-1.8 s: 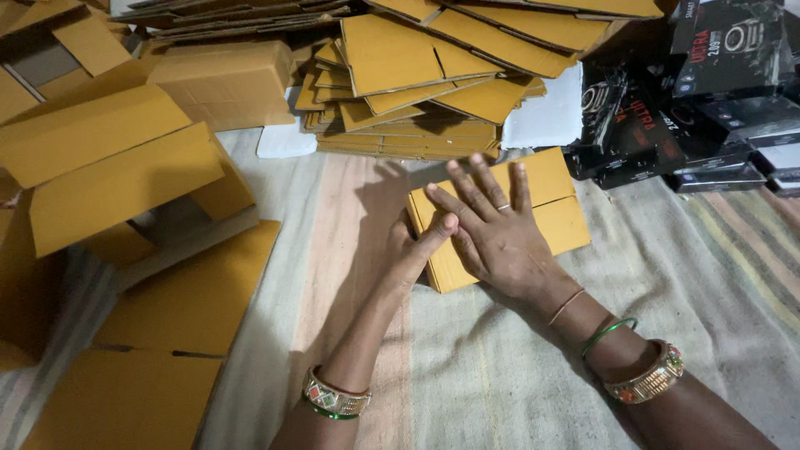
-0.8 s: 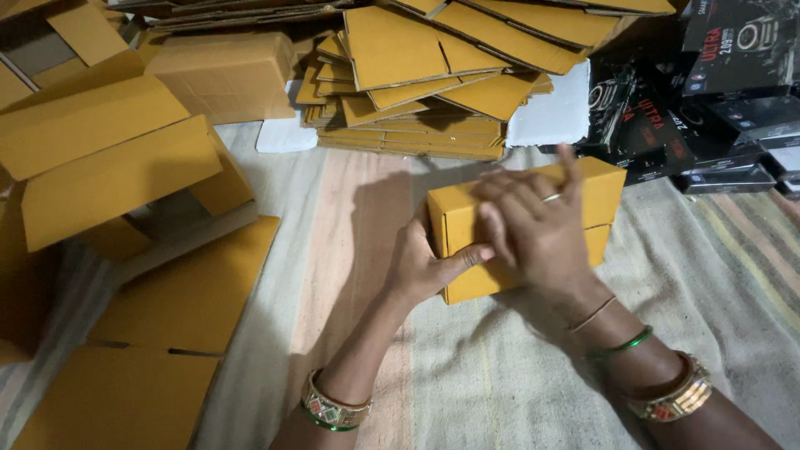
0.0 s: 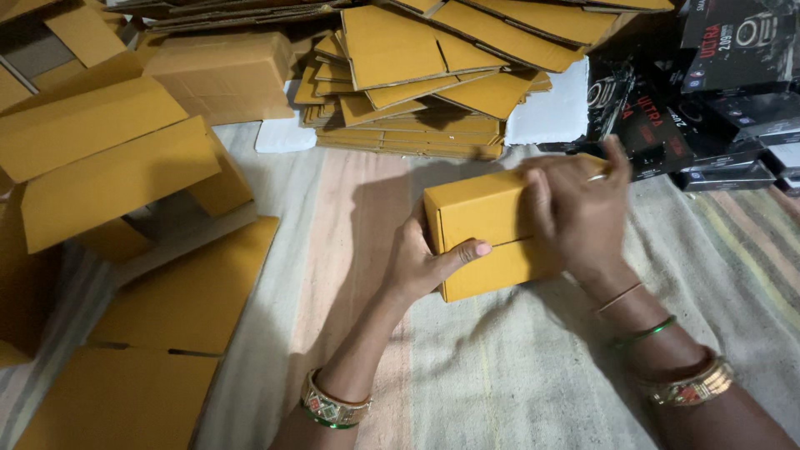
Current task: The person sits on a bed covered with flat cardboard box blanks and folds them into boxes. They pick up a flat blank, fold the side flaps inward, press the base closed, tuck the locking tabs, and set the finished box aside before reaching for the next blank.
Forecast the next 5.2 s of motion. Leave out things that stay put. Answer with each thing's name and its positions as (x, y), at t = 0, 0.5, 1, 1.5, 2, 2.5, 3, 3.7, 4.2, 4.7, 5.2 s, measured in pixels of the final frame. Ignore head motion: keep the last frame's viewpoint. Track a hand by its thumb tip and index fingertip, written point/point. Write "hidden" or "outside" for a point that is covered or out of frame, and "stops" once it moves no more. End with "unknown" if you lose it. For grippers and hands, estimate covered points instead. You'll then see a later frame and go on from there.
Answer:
yellow cardboard box: (520, 229) (520, 228) (512, 224) (506, 221) (506, 219) (512, 219) (508, 219) (532, 228) (524, 221) (519, 217) (516, 219)
left hand: (483, 247)/(462, 203) (484, 245)/(461, 203) (480, 241)/(453, 195) (570, 277)/(554, 157) (579, 268)/(551, 150) (532, 275)/(474, 168) (474, 255)/(452, 201) (475, 250)/(498, 232) (499, 319)/(474, 223) (603, 256)/(534, 169) (616, 253)/(561, 149)
right hand: (533, 171)/(525, 178) (502, 192)/(490, 182) (597, 147)/(561, 147) (587, 145)/(560, 153) (590, 145)/(560, 151) (589, 146)/(561, 152) (619, 148)/(574, 140) (592, 160)/(562, 170) (575, 172)/(562, 151) stops

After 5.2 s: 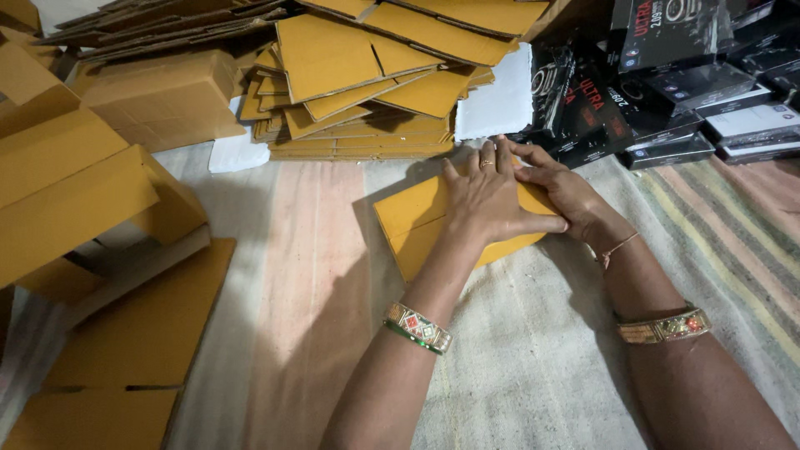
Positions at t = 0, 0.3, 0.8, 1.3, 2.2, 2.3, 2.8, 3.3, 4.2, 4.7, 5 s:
left hand: (561, 239)/(502, 141) (549, 241)/(493, 149) (483, 272)/(417, 178) (495, 272)/(422, 179) (554, 239)/(492, 146) (541, 247)/(478, 151) (474, 237)/(400, 177) (421, 231)/(400, 207) (412, 222)/(387, 210) outside/(31, 137) (275, 193)/(307, 170)
right hand: (516, 167)/(498, 147) (514, 168)/(501, 144) (515, 167)/(500, 146) (517, 165)/(502, 147) (520, 166)/(502, 151) (518, 164)/(501, 148) (516, 166)/(501, 147) (510, 160)/(494, 137) (515, 165)/(506, 136) (523, 143)/(558, 107) (527, 150)/(549, 121)

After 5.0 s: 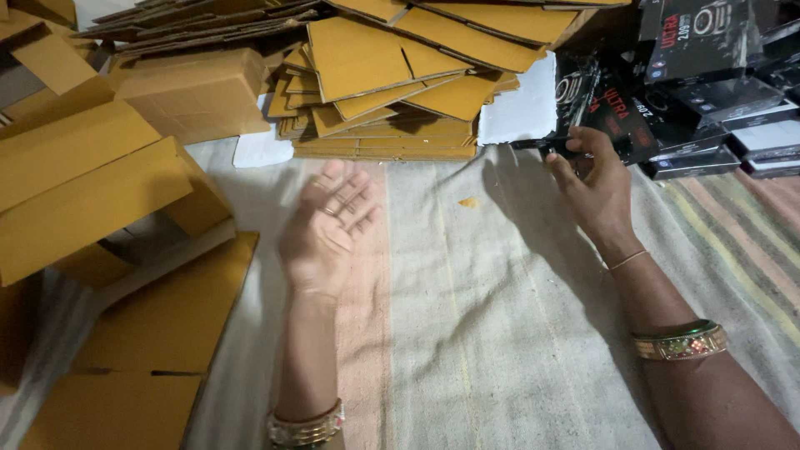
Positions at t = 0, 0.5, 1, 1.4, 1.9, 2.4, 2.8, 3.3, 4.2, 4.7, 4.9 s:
yellow cardboard box blank: (449, 30) (449, 30) (443, 33) (416, 161) (439, 151) (472, 209) (493, 245) (482, 274) (507, 198) (490, 205) (492, 198)
left hand: (310, 189)/(338, 169) (351, 206)/(361, 196) (338, 204)/(348, 194) (322, 205)/(344, 189) (349, 217)/(342, 203) (422, 250)/(415, 199) (402, 215)/(350, 152) (361, 218)/(370, 182) (424, 274)/(400, 177) (440, 252)/(398, 184) (440, 261)/(405, 243)
right hand: (553, 158)/(575, 130) (511, 113)/(506, 118) (499, 51)/(494, 71) (549, 181)/(560, 208) (568, 172)/(561, 164) (579, 150)/(549, 126) (632, 132)/(584, 155) (576, 211)/(549, 198) (676, 145)/(636, 168) (628, 179)/(576, 174) (616, 187)/(572, 174)

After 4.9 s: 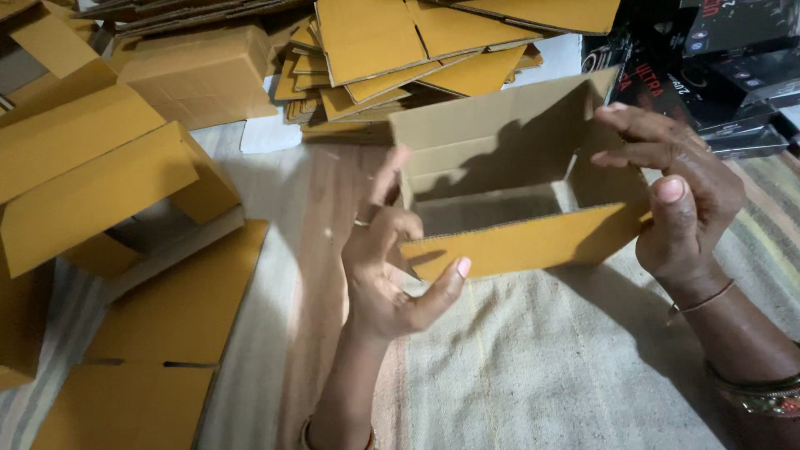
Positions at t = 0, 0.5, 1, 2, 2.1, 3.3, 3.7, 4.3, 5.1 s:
yellow cardboard box blank: (515, 188) (513, 191) (504, 194) (513, 207) (511, 208) (499, 194) stops
left hand: (459, 257)/(421, 238) (475, 257)/(447, 185) (416, 216)/(423, 204) (431, 209)/(405, 168) (429, 207)/(413, 187) (496, 184)/(454, 128) (518, 202)/(489, 148) (532, 196)/(501, 142) (518, 205)/(459, 149)
right hand: (669, 178)/(608, 161) (632, 187)/(574, 187) (624, 161)/(607, 188) (583, 172)/(584, 122) (579, 169)/(570, 142) (563, 188)/(571, 133) (537, 203)/(536, 148) (530, 211)/(517, 160) (538, 200)/(553, 141)

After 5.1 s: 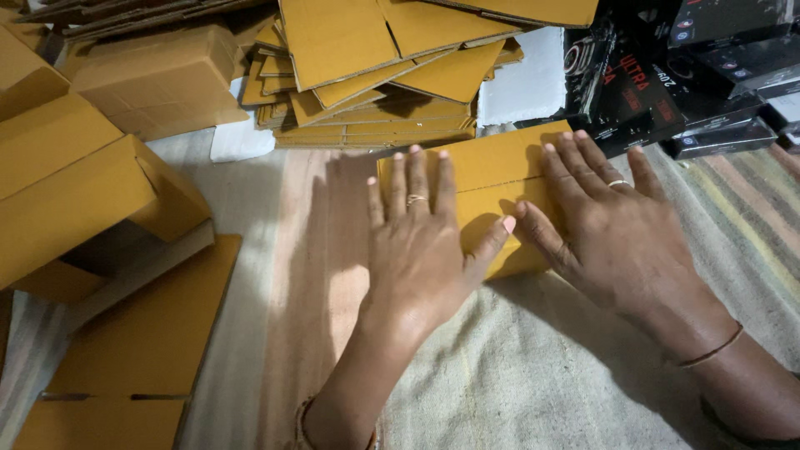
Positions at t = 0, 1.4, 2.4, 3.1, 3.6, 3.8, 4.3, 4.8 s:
yellow cardboard box blank: (481, 205) (481, 205) (494, 205) (497, 156) (491, 191) (491, 211) (484, 209) (484, 218)
left hand: (504, 216)/(438, 155) (512, 224)/(487, 164) (411, 178)/(418, 186) (425, 215)/(403, 168) (414, 244)/(403, 201) (439, 299)/(422, 214) (399, 212)/(400, 209) (409, 226)/(370, 143)
right hand: (526, 210)/(541, 143) (526, 219)/(513, 159) (576, 154)/(572, 160) (599, 170)/(576, 128) (576, 227)/(553, 160) (595, 250)/(550, 203) (558, 188)/(555, 185) (540, 208)/(571, 103)

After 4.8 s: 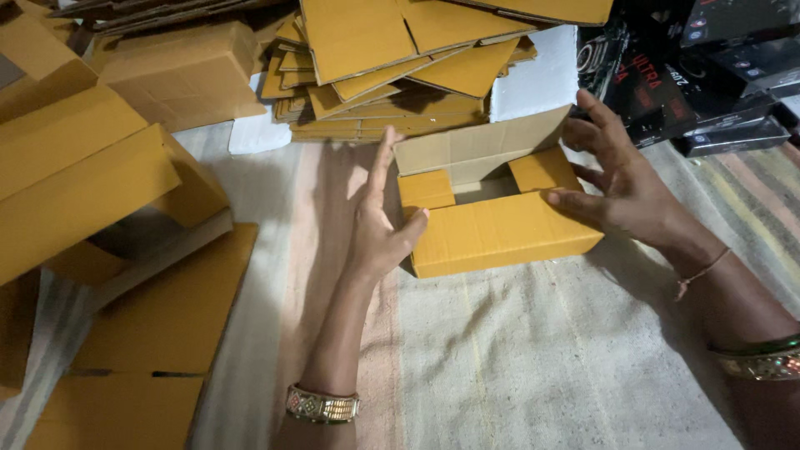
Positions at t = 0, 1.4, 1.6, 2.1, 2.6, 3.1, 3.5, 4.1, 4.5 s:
left hand: (423, 214)/(387, 132) (476, 190)/(438, 148) (476, 205)/(467, 163) (458, 199)/(434, 156) (495, 218)/(488, 171) (465, 210)/(425, 167) (501, 218)/(486, 170) (463, 206)/(422, 165) (490, 221)/(469, 174)
right hand: (551, 197)/(584, 95) (535, 186)/(555, 134) (511, 222)/(527, 157) (529, 194)/(545, 137) (501, 253)/(497, 171) (522, 193)/(555, 136) (498, 238)/(499, 168) (514, 202)/(544, 138) (499, 229)/(501, 157)

